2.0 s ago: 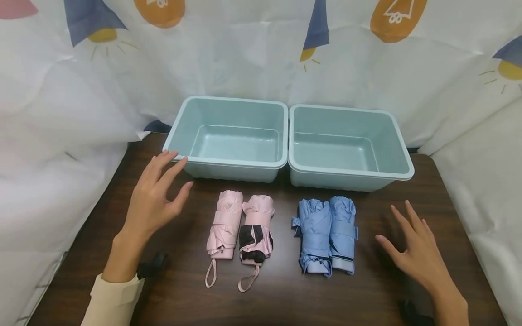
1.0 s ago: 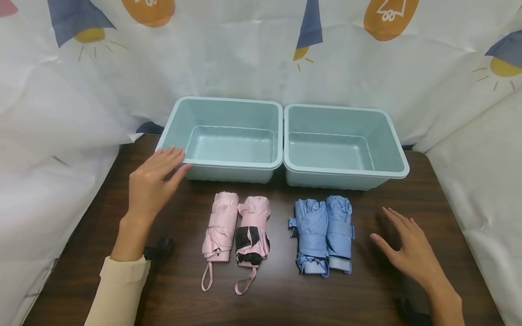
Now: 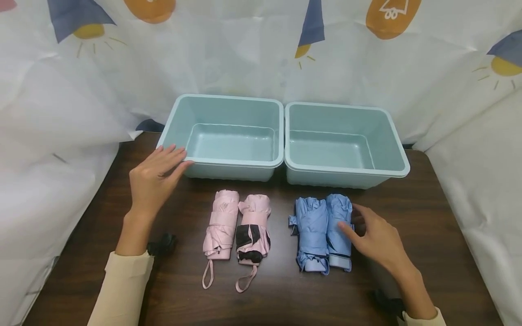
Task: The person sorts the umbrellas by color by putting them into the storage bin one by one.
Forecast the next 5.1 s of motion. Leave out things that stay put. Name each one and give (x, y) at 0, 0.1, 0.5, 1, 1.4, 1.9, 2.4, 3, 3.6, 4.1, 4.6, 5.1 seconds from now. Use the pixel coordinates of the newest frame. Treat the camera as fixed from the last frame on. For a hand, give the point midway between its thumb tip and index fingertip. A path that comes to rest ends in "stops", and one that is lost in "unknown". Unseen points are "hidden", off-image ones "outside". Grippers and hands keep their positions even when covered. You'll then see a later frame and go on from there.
blue folded umbrella: (339, 232) (339, 232) (339, 232) (340, 232) (342, 231) (345, 233) (348, 234) (350, 232) (352, 231) (353, 227) (355, 222) (356, 220)
right hand: (340, 215) (338, 215) (334, 216) (333, 217) (335, 221) (336, 219) (339, 220) (342, 218) (344, 216) (345, 213) (348, 210) (349, 207)

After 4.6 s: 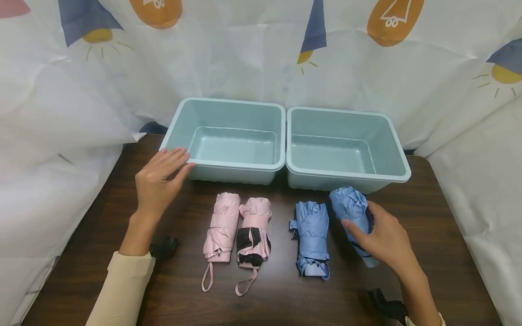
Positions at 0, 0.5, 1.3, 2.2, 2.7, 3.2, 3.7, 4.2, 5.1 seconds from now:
blue folded umbrella: (356, 226) (356, 224) (358, 220) (368, 202) (369, 189) (371, 179) (374, 168) (374, 160) (370, 143)
right hand: (348, 214) (349, 211) (348, 211) (359, 194) (361, 185) (362, 173) (369, 167) (369, 158) (360, 135)

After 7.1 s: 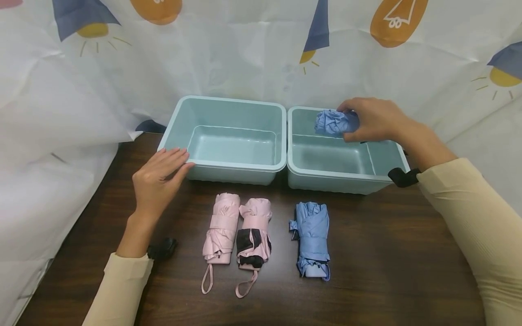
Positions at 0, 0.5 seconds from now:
blue folded umbrella: (347, 124) (338, 135)

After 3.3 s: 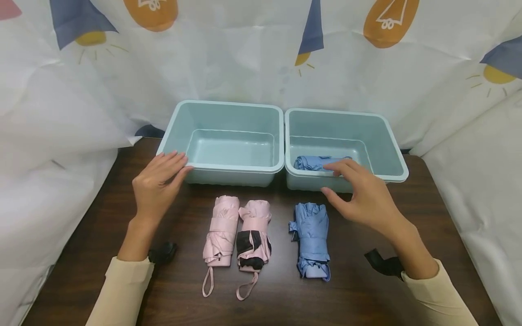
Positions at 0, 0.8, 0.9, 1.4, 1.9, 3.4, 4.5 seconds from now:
right hand: (318, 181) (317, 202) (315, 205) (311, 218) (302, 222) (299, 222) (301, 228)

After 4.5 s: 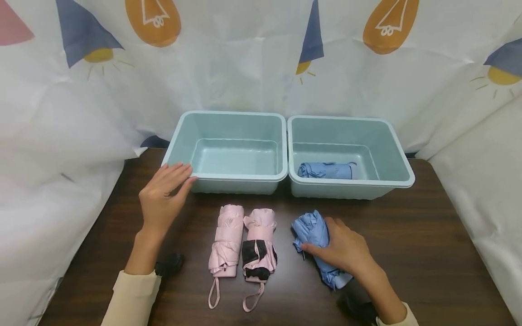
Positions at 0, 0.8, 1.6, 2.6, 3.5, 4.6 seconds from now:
blue folded umbrella with strap tab: (321, 250) (320, 249) (320, 249) (320, 248) (322, 241) (326, 231)
right hand: (307, 235) (308, 236) (309, 235) (310, 233) (308, 231) (313, 223)

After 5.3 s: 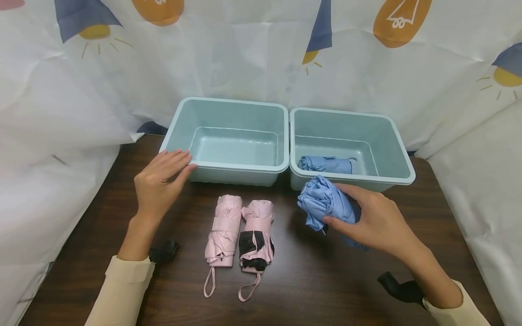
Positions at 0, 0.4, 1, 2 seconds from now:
blue folded umbrella with strap tab: (336, 212) (339, 206) (354, 176) (352, 138)
right hand: (322, 204) (326, 199) (339, 167) (339, 135)

